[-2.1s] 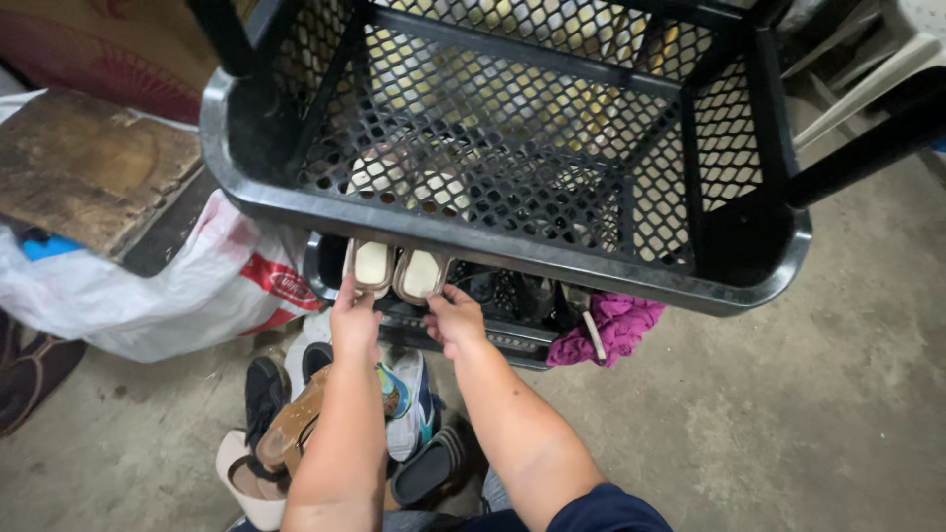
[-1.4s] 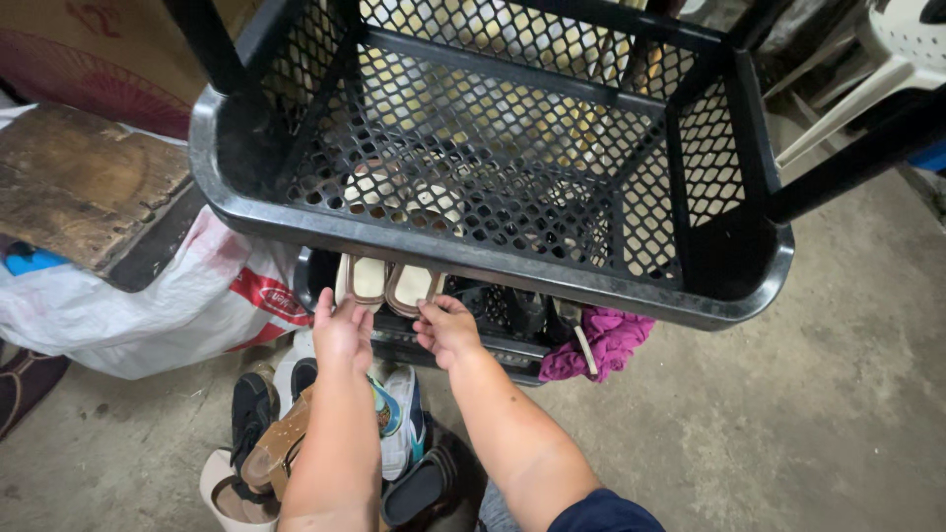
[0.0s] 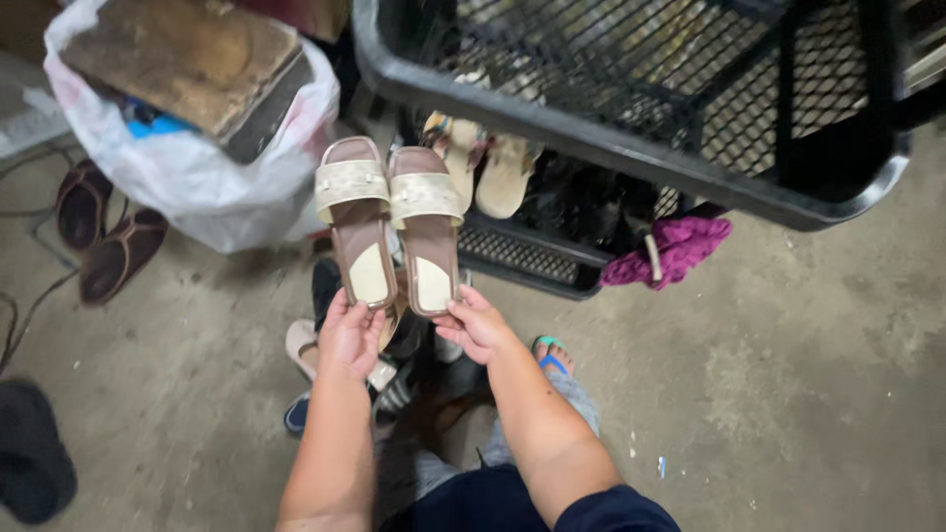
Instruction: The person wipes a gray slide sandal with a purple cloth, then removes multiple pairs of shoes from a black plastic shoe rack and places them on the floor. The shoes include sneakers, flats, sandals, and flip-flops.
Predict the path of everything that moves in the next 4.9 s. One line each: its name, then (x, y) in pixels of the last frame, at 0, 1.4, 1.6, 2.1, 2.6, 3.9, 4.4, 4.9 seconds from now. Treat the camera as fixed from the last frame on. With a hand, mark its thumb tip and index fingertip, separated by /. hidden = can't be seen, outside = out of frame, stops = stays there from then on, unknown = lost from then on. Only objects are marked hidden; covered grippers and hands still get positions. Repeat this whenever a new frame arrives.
brown slide sandal with cream strap: (356, 219) (253, 450) stops
brown slide sandal with cream strap: (426, 229) (288, 356) stops
cream flip-flop with floral strap: (455, 160) (455, 160) (455, 160) (455, 160) (455, 160) (465, 154) (444, 171) (336, 240)
cream flip-flop with floral strap: (507, 170) (507, 170) (507, 170) (507, 170) (507, 170) (511, 163) (492, 180) (398, 228)
left hand: (364, 300)/(355, 284) (341, 392)/(330, 383) (364, 352)/(358, 339) (432, 277)/(425, 267) (452, 227)/(438, 216) (450, 211)/(443, 201) (432, 240)/(424, 226) (348, 322)/(335, 308)
right hand: (450, 304)/(445, 289) (377, 351)/(382, 342) (402, 325)/(406, 315) (490, 256)/(495, 251) (516, 215)/(525, 214) (510, 211)/(510, 210) (494, 242)/(495, 234) (420, 299)/(421, 286)

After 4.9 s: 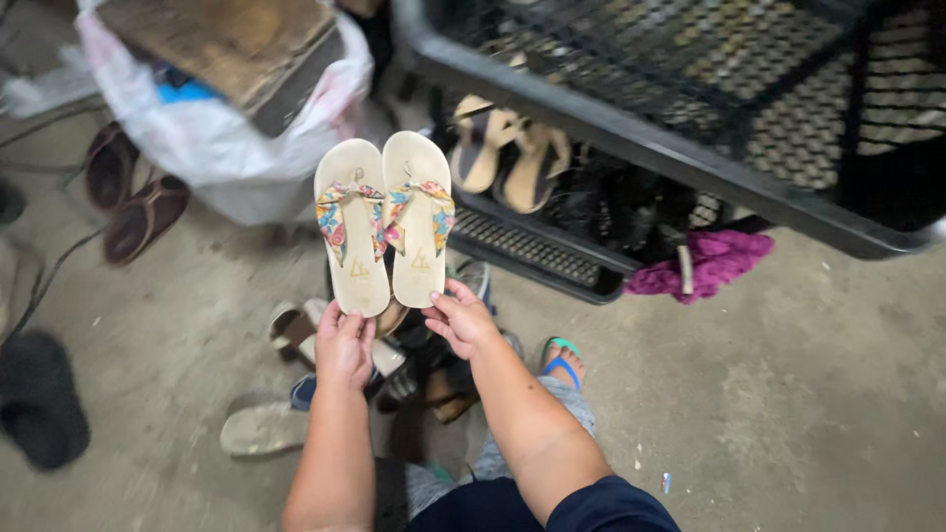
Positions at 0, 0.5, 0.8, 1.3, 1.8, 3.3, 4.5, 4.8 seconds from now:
cream flip-flop with floral strap: (352, 226) (231, 322) (223, 382) (268, 445) stops
cream flip-flop with floral strap: (417, 219) (303, 286) (281, 338) (256, 387) stops
left hand: (356, 310)/(346, 295) (265, 402)/(251, 390) (260, 449)/(249, 436) (276, 448)/(268, 455) (347, 347)/(332, 336) (480, 211)/(470, 199) (466, 190)/(439, 176) (477, 191)/(469, 176)
right hand: (432, 294)/(434, 281) (340, 358)/(339, 342) (316, 389)/(314, 381) (324, 389)/(333, 377) (399, 323)/(406, 315) (541, 215)/(546, 213) (523, 209)/(536, 204) (517, 212)/(520, 208)

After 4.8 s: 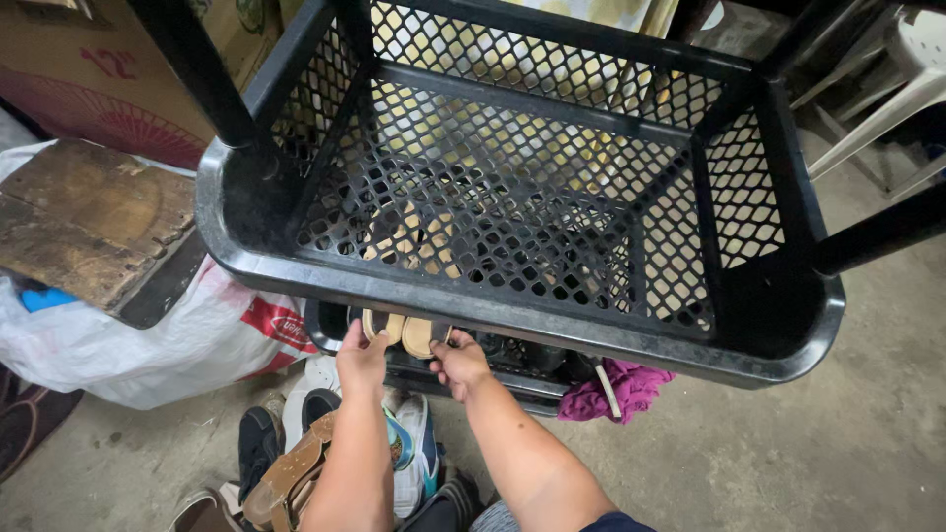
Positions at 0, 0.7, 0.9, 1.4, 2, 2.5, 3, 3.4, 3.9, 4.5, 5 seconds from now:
tan and dark brown flip-flop: (387, 275) (365, 321) (332, 352) (197, 469) outside outside stops
tan and dark brown flip-flop: (432, 284) (416, 325) (394, 345) (273, 437) outside outside stops
left hand: (385, 331)/(375, 316) (355, 388)/(350, 367) (323, 434)/(316, 411) outside outside outside (349, 485)/(347, 463) (437, 420)/(427, 396) (491, 375)/(480, 356) (410, 354)/(400, 337) (381, 346)/(361, 329)
right hand: (431, 342)/(436, 335) (425, 385)/(426, 371) (401, 421)/(401, 403) (297, 523)/(295, 503) outside outside/(335, 504) (410, 466)/(423, 442) (490, 405)/(503, 389) (524, 369)/(534, 358) (462, 364)/(465, 348) (445, 366)/(452, 343)

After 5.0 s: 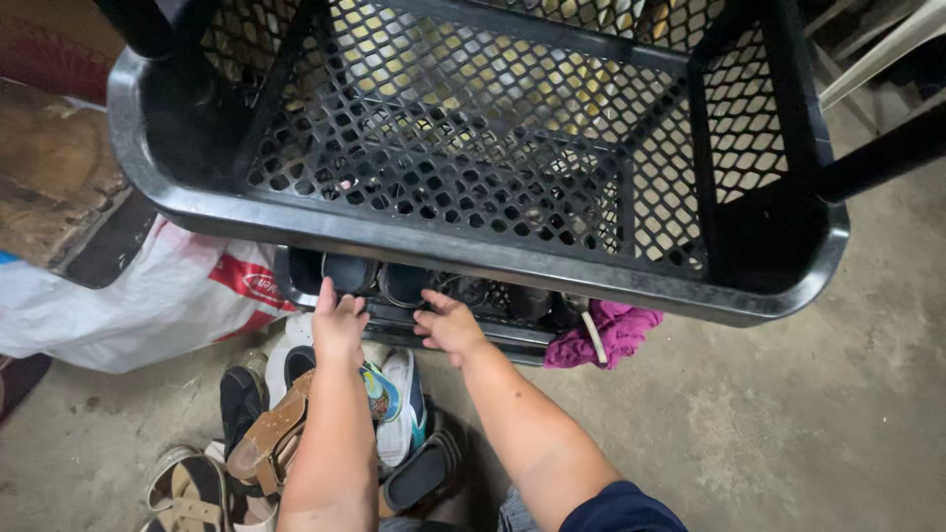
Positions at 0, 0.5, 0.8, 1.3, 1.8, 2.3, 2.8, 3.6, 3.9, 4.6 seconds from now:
glossy black flip-flop with tan sole: (352, 254) (352, 254) (344, 249) (357, 261) (350, 264) (314, 296) (221, 410) outside stops
glossy black flip-flop with tan sole: (408, 262) (408, 262) (403, 260) (408, 269) (420, 258) (389, 282) (289, 387) (199, 483) stops
left hand: (350, 297)/(329, 280) (347, 280)/(324, 261) (338, 275)/(317, 261) (350, 283)/(324, 274) (338, 310)/(335, 291) (294, 371)/(290, 344) (222, 512)/(216, 488) outside (241, 502)/(230, 481) (279, 444)/(272, 417)
right hand: (417, 316)/(424, 293) (405, 304)/(411, 285) (406, 293)/(416, 282) (407, 296)/(423, 284) (421, 293)/(429, 279) (385, 348)/(385, 328) (295, 473)/(292, 455) (296, 491)/(312, 465) (319, 462)/(332, 438) (374, 406)/(385, 385)

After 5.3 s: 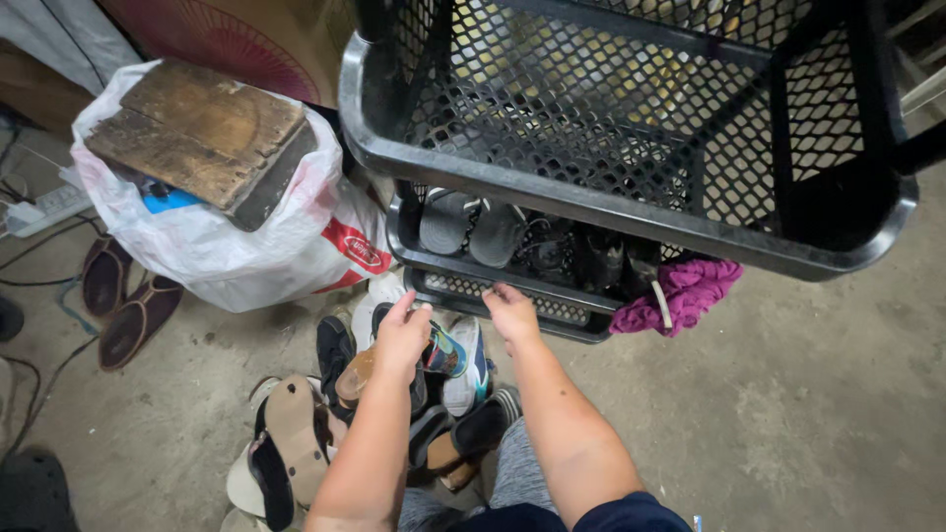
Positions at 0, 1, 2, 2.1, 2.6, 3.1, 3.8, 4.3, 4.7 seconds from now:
dark gray flip-flop with silver strap: (449, 211) (449, 211) (449, 211) (454, 190) (457, 190) (461, 187) (429, 243) (387, 285) (303, 373)
dark gray flip-flop with silver strap: (500, 225) (500, 225) (504, 201) (503, 199) (506, 203) (504, 205) (496, 225) (456, 279) (366, 357)
left hand: (429, 310)/(415, 294) (440, 254)/(422, 237) (452, 245)/(440, 230) (453, 243)/(439, 229) (463, 242)/(438, 240) (457, 242)/(437, 221) (409, 281)/(400, 259) (356, 349)/(348, 327) (283, 443)/(273, 423)
right hand: (485, 292)/(494, 283) (488, 264)/(496, 252) (500, 255)/(500, 253) (500, 255)/(501, 255) (502, 264)/(498, 258) (501, 261)/(501, 251) (499, 274)/(503, 268) (468, 342)/(470, 337) (393, 410)/(391, 406)

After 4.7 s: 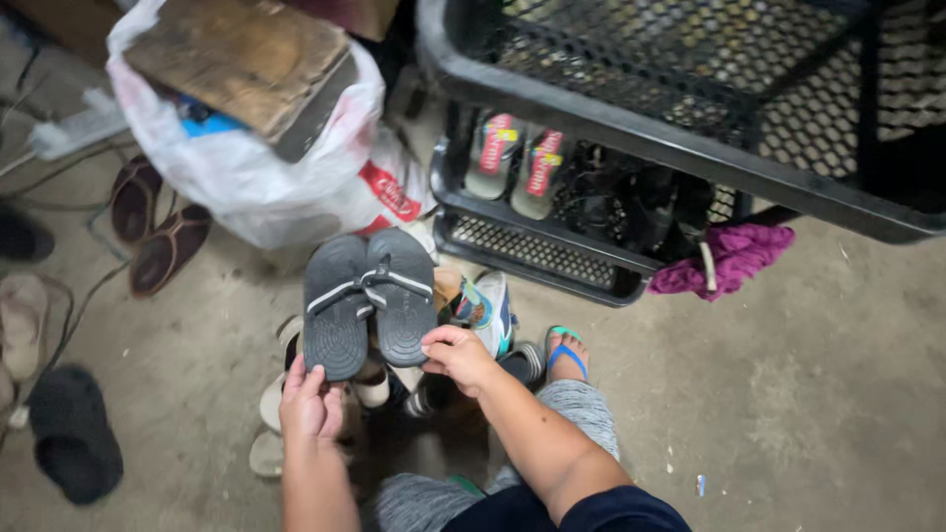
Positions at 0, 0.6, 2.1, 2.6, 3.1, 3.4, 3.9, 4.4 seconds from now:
dark gray flip-flop with silver strap: (337, 306) (303, 393) (303, 393) (303, 393) hidden hidden hidden hidden
dark gray flip-flop with silver strap: (401, 296) (330, 325) stops
gray flip-flop with red logo: (542, 168) (542, 168) (542, 168) (554, 153) stops
left hand: (318, 368)/(309, 348) (371, 426)/(364, 414) (507, 218)/(497, 208) (493, 206)/(484, 194) (496, 198)/(487, 186) (500, 180)/(494, 170) (508, 170)/(493, 167) (503, 171)/(490, 162)
right hand: (426, 348)/(425, 344) (389, 364)/(384, 343) (536, 210)/(542, 202) (533, 205)/(546, 193) (532, 206)/(542, 198) (535, 200)/(545, 199) (537, 202)/(544, 192) (543, 206)/(545, 197)

